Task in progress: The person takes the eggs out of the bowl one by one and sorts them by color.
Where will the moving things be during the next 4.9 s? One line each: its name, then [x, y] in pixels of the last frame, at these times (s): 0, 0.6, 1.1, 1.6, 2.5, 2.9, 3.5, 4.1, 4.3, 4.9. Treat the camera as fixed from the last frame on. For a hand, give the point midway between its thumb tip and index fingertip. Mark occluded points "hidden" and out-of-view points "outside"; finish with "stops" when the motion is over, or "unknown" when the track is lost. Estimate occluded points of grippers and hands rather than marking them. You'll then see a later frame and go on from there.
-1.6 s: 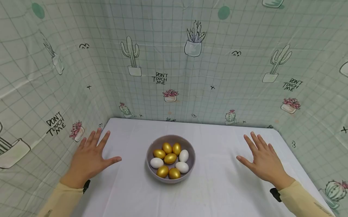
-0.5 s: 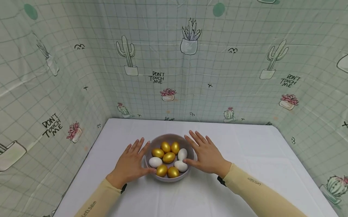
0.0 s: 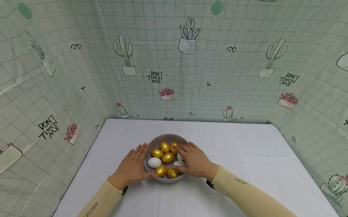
golden egg: [172, 173] [172, 173] [172, 173] [172, 172] [172, 161] [187, 139] [200, 142] [199, 144] [199, 144] [193, 145]
right hand: [174, 156] [175, 163] [175, 167] [173, 170] [172, 161] [187, 140] [200, 141] [200, 143] [199, 143] [202, 142]

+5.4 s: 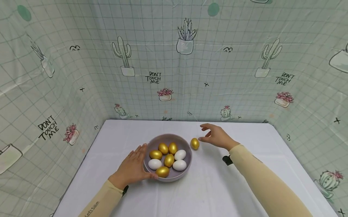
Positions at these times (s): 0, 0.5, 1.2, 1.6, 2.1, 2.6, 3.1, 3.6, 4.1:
golden egg: [163, 172] [163, 172] [162, 172] [162, 172] [162, 172] [162, 172] [165, 161] [196, 127] [201, 139]
right hand: [200, 133] [173, 151] [164, 171] [164, 171] [163, 172] [163, 171] [168, 158] [196, 126] [201, 138]

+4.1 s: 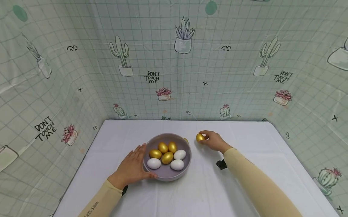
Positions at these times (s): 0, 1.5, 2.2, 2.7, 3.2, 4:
right hand: [200, 137] [198, 139] [202, 130] [193, 126] [178, 131] [166, 150]

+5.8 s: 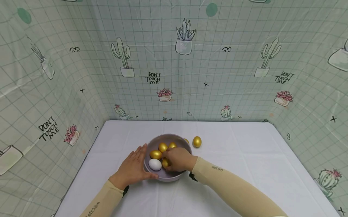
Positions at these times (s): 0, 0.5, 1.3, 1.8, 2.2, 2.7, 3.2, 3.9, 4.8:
golden egg: [166, 163] [168, 157] [194, 132] [207, 137] [207, 141] [206, 142] stops
right hand: [166, 162] [168, 155] [194, 133] [206, 136] [207, 139] [207, 140] [206, 140] [207, 140] [193, 130]

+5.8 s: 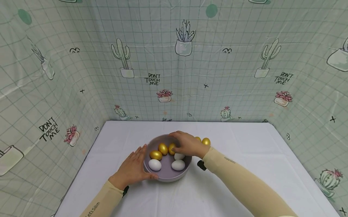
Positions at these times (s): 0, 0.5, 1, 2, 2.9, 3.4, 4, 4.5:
golden egg: [172, 149] [172, 149] [171, 151] [171, 151] [172, 148] [172, 145] [179, 140] [192, 135]
right hand: [172, 141] [170, 146] [171, 151] [172, 152] [172, 147] [172, 144] [179, 139] [193, 135]

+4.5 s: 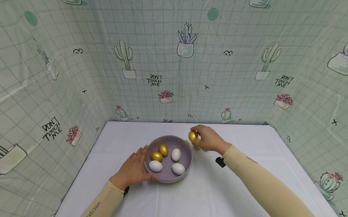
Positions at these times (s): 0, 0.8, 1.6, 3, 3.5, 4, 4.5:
golden egg: [193, 136] [216, 137] [218, 144] [216, 145] [216, 146] [216, 146] hidden
right hand: [193, 136] [215, 136] [217, 143] [217, 144] [217, 138] [202, 129] [180, 132]

